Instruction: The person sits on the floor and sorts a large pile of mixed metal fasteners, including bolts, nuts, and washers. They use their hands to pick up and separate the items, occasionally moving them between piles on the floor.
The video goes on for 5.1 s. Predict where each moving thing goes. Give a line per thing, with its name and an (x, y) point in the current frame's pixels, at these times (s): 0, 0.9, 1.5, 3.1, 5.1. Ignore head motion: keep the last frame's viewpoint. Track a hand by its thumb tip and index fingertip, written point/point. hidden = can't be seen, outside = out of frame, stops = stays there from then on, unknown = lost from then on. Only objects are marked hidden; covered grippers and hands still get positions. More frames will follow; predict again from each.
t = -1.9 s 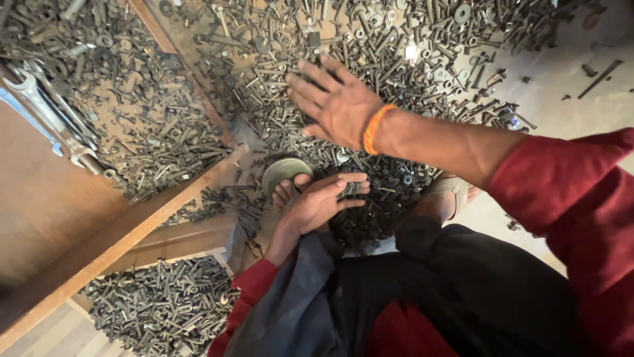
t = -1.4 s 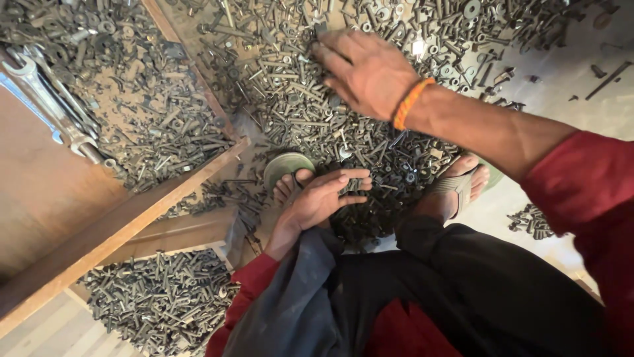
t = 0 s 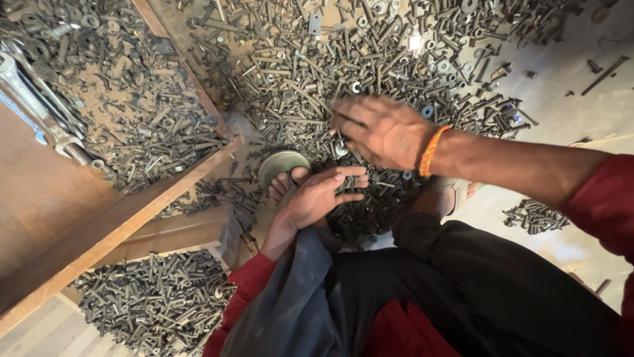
right hand: (354, 146)/(336, 116) (388, 116)/(387, 70) (394, 149)/(392, 101) (403, 144)/(388, 114) (329, 4)/outside

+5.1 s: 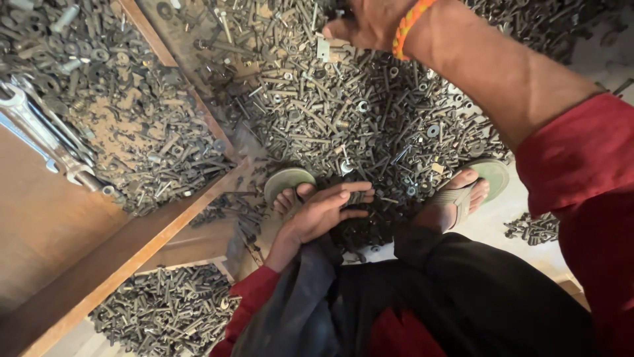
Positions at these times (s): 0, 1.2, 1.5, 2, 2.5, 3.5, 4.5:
right hand: (338, 29)/(365, 3) (401, 155)/(386, 112) (420, 128)/(416, 85) (361, 138)/(365, 84) (389, 177)/(377, 145) (409, 161)/(395, 128) (419, 165)/(404, 155)

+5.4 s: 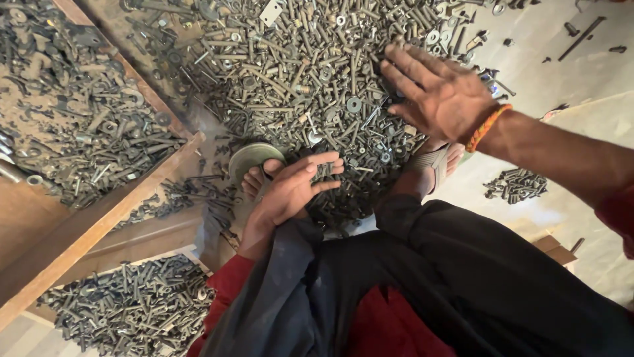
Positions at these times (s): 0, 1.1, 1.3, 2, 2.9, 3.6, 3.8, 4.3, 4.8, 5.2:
right hand: (393, 111)/(384, 64) (357, 155)/(342, 106) (365, 156)/(349, 123) (358, 114)/(345, 62) (384, 88)/(358, 61) (383, 78)/(355, 56) (386, 75)/(369, 59) (391, 78)/(370, 63) (392, 87)/(372, 73) (396, 73)/(393, 66)

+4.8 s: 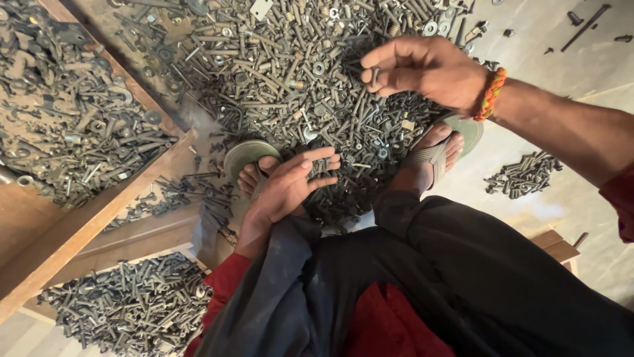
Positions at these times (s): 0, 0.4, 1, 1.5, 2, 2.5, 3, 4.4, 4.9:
left hand: (307, 162)/(332, 152) (308, 162)/(333, 152) (307, 163)/(331, 152) (306, 164)/(328, 153) (304, 165)/(329, 153) (306, 166)/(330, 154) (307, 164)/(331, 153) (292, 153)/(326, 145) (298, 157)/(325, 143)
right hand: (388, 80)/(367, 65) (392, 65)/(389, 58) (355, 27)/(370, 6) (346, 85)/(342, 39) (336, 49)/(316, 1) (380, 43)/(384, 19) (374, 74)/(341, 44) (342, 127)/(311, 91) (357, 127)/(336, 100)

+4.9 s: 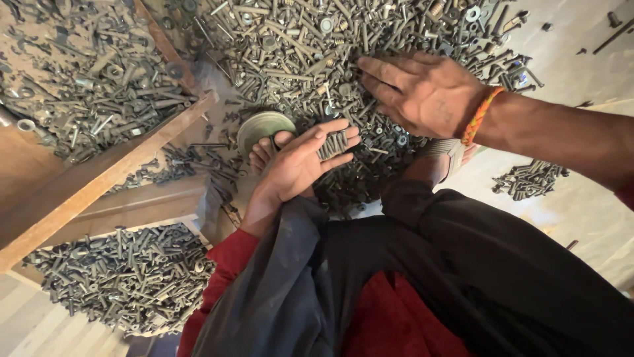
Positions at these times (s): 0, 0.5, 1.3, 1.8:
handful of dark bolts: (333, 145) (334, 143) (339, 142) (338, 132)
right hand: (387, 107)/(369, 76) (392, 62)/(384, 24) outside (306, 55)/outside

